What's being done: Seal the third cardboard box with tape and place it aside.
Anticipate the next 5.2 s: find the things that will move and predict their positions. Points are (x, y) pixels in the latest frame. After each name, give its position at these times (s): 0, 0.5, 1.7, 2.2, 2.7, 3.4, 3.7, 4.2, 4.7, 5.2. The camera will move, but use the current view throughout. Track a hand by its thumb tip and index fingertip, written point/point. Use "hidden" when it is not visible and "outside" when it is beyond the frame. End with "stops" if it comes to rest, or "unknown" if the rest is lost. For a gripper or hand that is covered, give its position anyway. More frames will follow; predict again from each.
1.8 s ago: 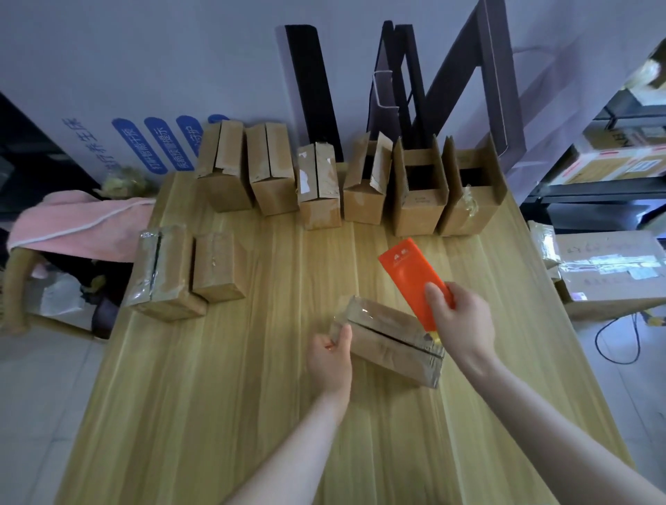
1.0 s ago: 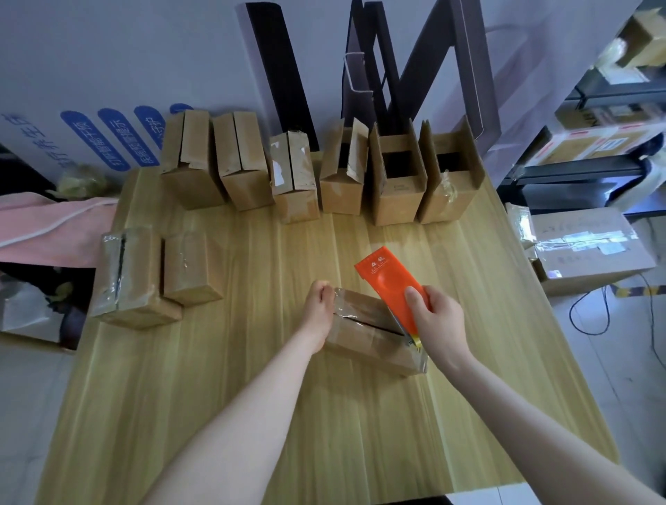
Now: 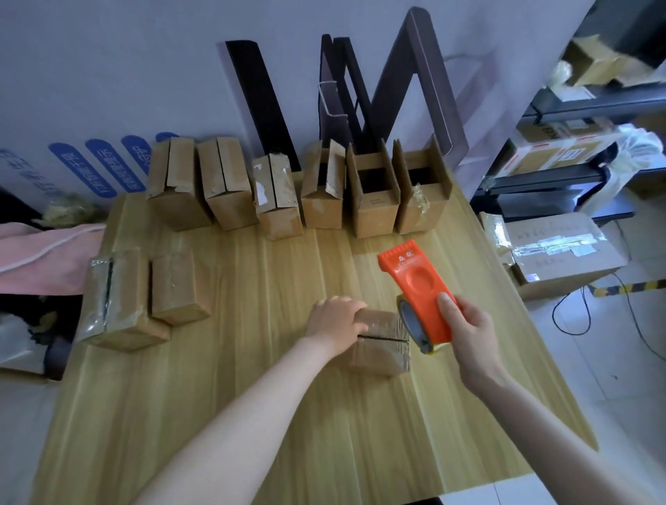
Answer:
orange tape dispenser: (418, 295) (378, 306) (426, 325) (403, 334) (379, 331) (371, 309) (377, 315) (377, 283) (369, 301) (368, 301)
small cardboard box: (373, 342) (311, 369) (311, 369) (311, 369) (319, 367) (320, 367) (320, 368) (347, 350) (349, 345) (351, 344)
left hand: (366, 321)/(366, 304) (298, 297)/(301, 304) (268, 285)/(272, 282) (285, 303)/(285, 302) (292, 306)/(279, 306) (304, 315)/(308, 317) (304, 313)/(307, 316) (297, 336)/(297, 347) (311, 299)/(307, 291) (313, 298)/(324, 304)
right hand: (440, 293)/(433, 316) (402, 304)/(389, 314) (447, 321)/(445, 326) (413, 323)/(418, 330) (389, 318)/(402, 326) (362, 308)/(361, 317) (370, 283)/(375, 290) (391, 274)/(398, 296) (385, 293)/(383, 313) (387, 299)/(386, 322)

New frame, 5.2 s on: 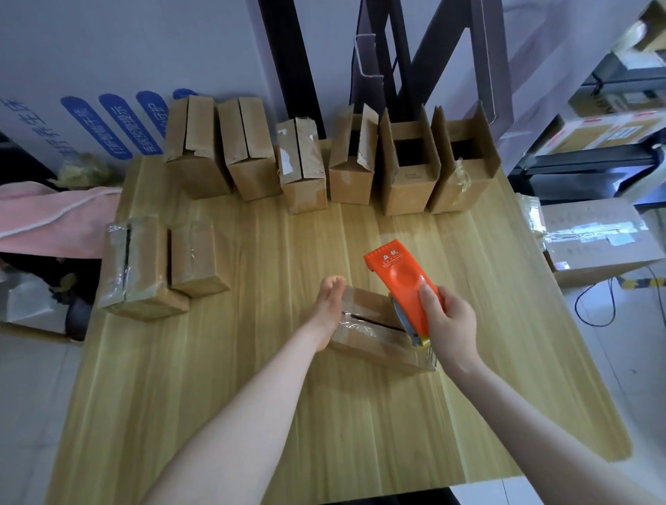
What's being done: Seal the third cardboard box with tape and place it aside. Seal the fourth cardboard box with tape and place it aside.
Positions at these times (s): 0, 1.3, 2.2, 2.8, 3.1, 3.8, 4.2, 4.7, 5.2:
orange tape dispenser: (404, 287) (373, 266) (304, 225) (269, 168) (277, 177) (466, 190) (520, 257) (515, 286) (480, 291)
small cardboard box: (380, 330) (288, 287) (239, 248) stops
cardboard box with handwriting: (196, 146) (196, 146) (196, 146) (191, 135) (190, 138) (349, 188) (413, 345) (407, 343) (407, 343)
left hand: (340, 279)/(351, 285) (281, 312)/(235, 308) (248, 225)/(225, 202) (217, 144)/(165, 125) (214, 149)/(166, 130) (342, 231)/(309, 159) (370, 366)/(406, 311) (444, 237)/(439, 249) (394, 239)/(400, 245)
right hand: (426, 287)/(422, 311) (400, 263)/(390, 284) (326, 220)/(320, 243) (286, 162)/(280, 183) (294, 173)/(286, 192) (500, 188)/(482, 213) (566, 257)/(530, 276) (563, 285)/(522, 292) (520, 286)/(496, 294)

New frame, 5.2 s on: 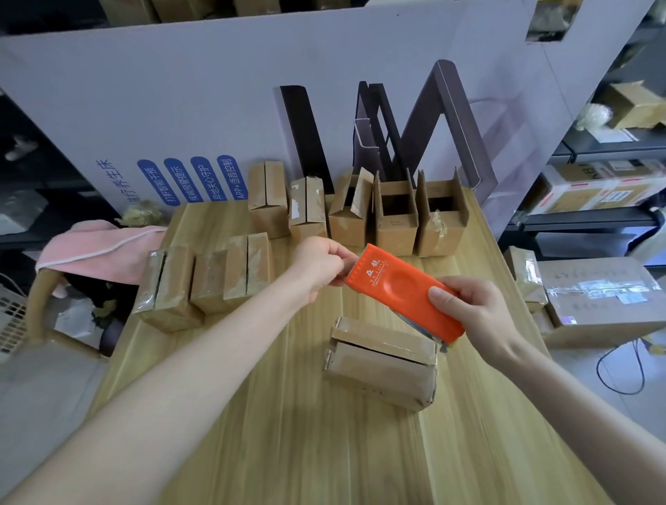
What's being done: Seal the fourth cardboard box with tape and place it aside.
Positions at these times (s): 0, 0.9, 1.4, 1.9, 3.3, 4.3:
orange tape dispenser: (404, 295) (454, 365) (448, 361) (442, 362) (435, 365) (437, 331)
cardboard box with handwriting: (382, 363) (382, 363) (382, 363) (378, 360) (357, 347) (347, 385)
left hand: (354, 260)/(356, 264) (297, 329)/(299, 334) (328, 341)/(328, 341) (346, 330)/(340, 329) (383, 331)/(370, 329) (377, 286)/(390, 296)
right hand: (429, 290)/(419, 299) (467, 349)/(470, 359) (465, 343)/(468, 352) (460, 349)/(465, 361) (444, 345)/(449, 350) (462, 338)/(448, 335)

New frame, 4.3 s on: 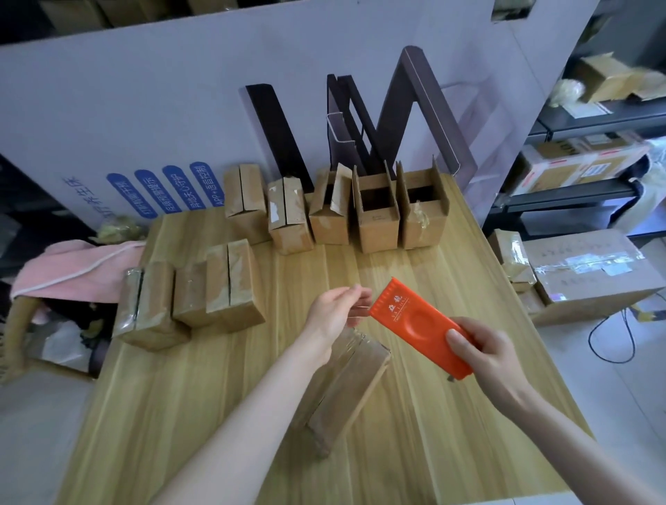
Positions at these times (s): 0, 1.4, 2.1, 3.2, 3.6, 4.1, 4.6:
orange tape dispenser: (421, 328) (466, 377) (423, 368) (406, 290) (393, 299) (398, 297) (400, 299)
cardboard box with handwriting: (341, 390) (341, 390) (343, 389) (383, 341) (385, 343) stops
left hand: (358, 286)/(373, 295) (328, 311)/(328, 309) (326, 327)/(329, 325) (338, 330)/(332, 353) (341, 303)/(330, 295) (331, 295)/(326, 286) (363, 317)/(352, 300)
right hand: (447, 333)/(433, 331) (492, 378)/(485, 384) (435, 357)/(445, 367) (419, 289)/(427, 305) (408, 298)/(413, 319) (414, 296)/(416, 317) (418, 295)/(424, 319)

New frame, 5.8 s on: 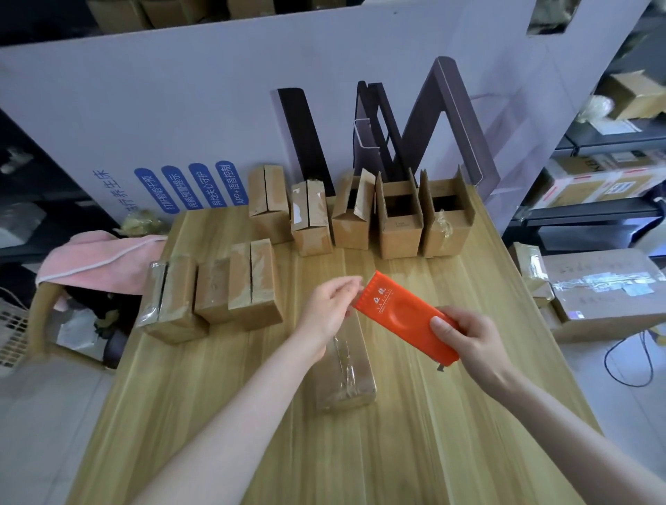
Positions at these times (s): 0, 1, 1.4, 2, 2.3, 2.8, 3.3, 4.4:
orange tape dispenser: (406, 319) (435, 306) (407, 268) (380, 280) (369, 279) (377, 255) (379, 279) (392, 308)
cardboard box with handwriting: (344, 360) (344, 360) (344, 360) (344, 360) (337, 353) (339, 354) (369, 350) (385, 363)
left hand: (354, 280)/(362, 280) (290, 286)/(287, 284) (290, 293)/(287, 290) (296, 308)/(279, 314) (308, 303)/(303, 299) (307, 302)/(305, 300) (317, 324)/(315, 332) (340, 307)/(361, 318)
right hand: (431, 320)/(419, 322) (453, 302)/(452, 307) (415, 256)/(416, 257) (382, 267)/(392, 272) (379, 268)/(385, 272) (345, 280)/(349, 282) (390, 272)/(398, 280) (414, 304)/(408, 317)

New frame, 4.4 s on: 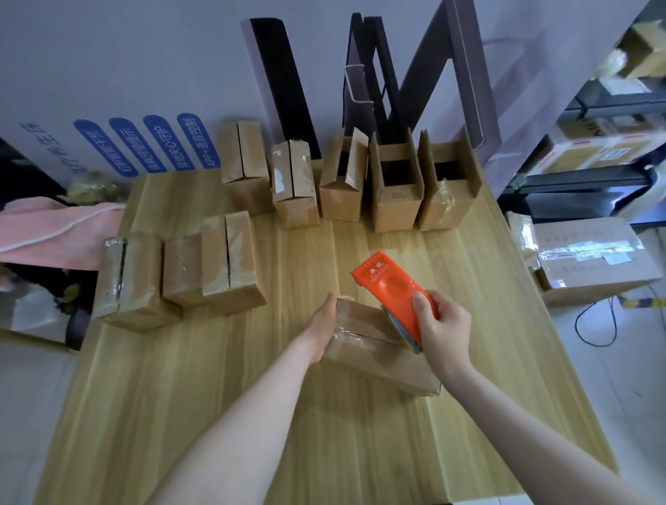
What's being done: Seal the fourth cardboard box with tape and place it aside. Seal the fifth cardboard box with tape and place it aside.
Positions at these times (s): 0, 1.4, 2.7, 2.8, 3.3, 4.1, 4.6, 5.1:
orange tape dispenser: (394, 298) (309, 191) (317, 217) (328, 224) (368, 219) (459, 258) (465, 300) (441, 308)
cardboard box with handwriting: (380, 348) (145, 161) (164, 188) stops
plain cardboard box: (246, 166) (246, 166) (234, 146) (235, 149) (203, 101) (409, 323) (389, 372) (389, 372)
left hand: (331, 291)/(355, 303) (133, 197)/(81, 185) (273, 160)/(220, 148) (271, 163)/(223, 149) (236, 127)/(176, 98) (370, 357)/(373, 278) (374, 276)/(369, 270) (377, 275)/(378, 275)
right hand: (420, 294)/(411, 307) (338, 183)/(329, 199) (337, 218)/(324, 221) (347, 223)/(336, 231) (388, 219)/(378, 231) (496, 255)/(479, 269) (502, 296)/(480, 304) (476, 304)/(458, 309)

